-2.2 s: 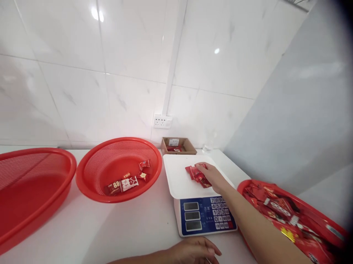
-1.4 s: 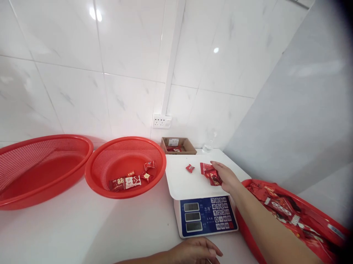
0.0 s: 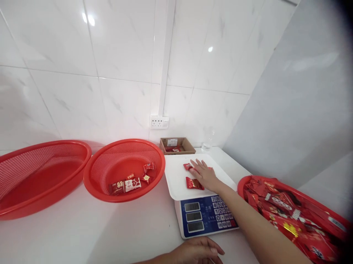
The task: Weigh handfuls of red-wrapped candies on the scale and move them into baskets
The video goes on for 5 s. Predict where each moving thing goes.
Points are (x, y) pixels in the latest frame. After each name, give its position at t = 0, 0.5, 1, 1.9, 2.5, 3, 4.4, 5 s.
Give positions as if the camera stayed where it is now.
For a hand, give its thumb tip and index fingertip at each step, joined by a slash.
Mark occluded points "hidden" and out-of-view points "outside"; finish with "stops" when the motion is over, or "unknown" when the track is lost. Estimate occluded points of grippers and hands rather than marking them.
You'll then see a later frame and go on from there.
right hand: (191, 169)/(191, 161) (207, 173)/(210, 180) (183, 175)/(184, 166) (282, 236)/(269, 215) (307, 238)/(292, 229) (286, 257)/(271, 246) (283, 188)/(274, 184) (200, 159)/(197, 161)

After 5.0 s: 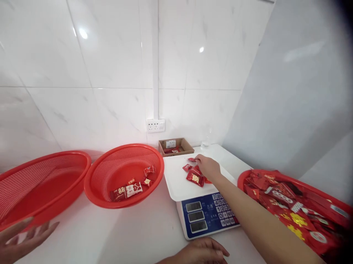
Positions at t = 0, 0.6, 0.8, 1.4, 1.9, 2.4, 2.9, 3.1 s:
left hand: (224, 256)/(226, 255) (212, 241)/(214, 237) (221, 255)/(226, 255) (222, 258)/(225, 254) (222, 257)/(225, 254) (221, 255)/(225, 254) outside outside
right hand: (198, 158)/(195, 160) (199, 161)/(196, 156) (203, 166)/(198, 160) (205, 172)/(200, 171) (197, 168)/(197, 161) (190, 168)/(191, 159) (223, 254)/(222, 258) (220, 249)/(218, 252)

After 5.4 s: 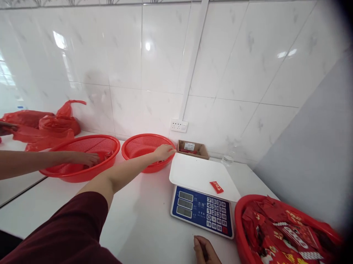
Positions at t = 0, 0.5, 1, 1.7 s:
handful of red-wrapped candies: (172, 151) (149, 158) stops
left hand: (177, 151)/(174, 153) (211, 188)/(220, 190) (166, 152)/(167, 147) (192, 253)/(200, 255)

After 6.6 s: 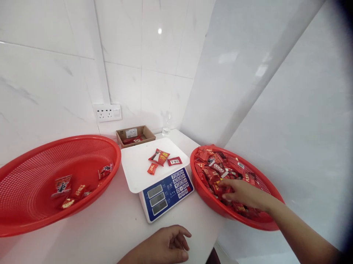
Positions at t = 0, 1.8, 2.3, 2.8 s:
red candy packet with black and white lettering: hidden hidden (185, 175) (182, 232)

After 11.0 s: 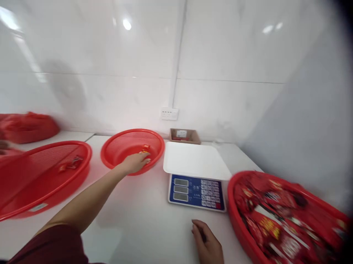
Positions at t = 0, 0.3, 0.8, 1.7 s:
left hand: (151, 158)/(150, 154) (179, 187)/(183, 182) (198, 246)/(213, 258) (197, 242)/(212, 250)
right hand: (192, 224)/(190, 221) (207, 231)/(201, 223) (269, 242)/(267, 220) (276, 221)/(265, 212)

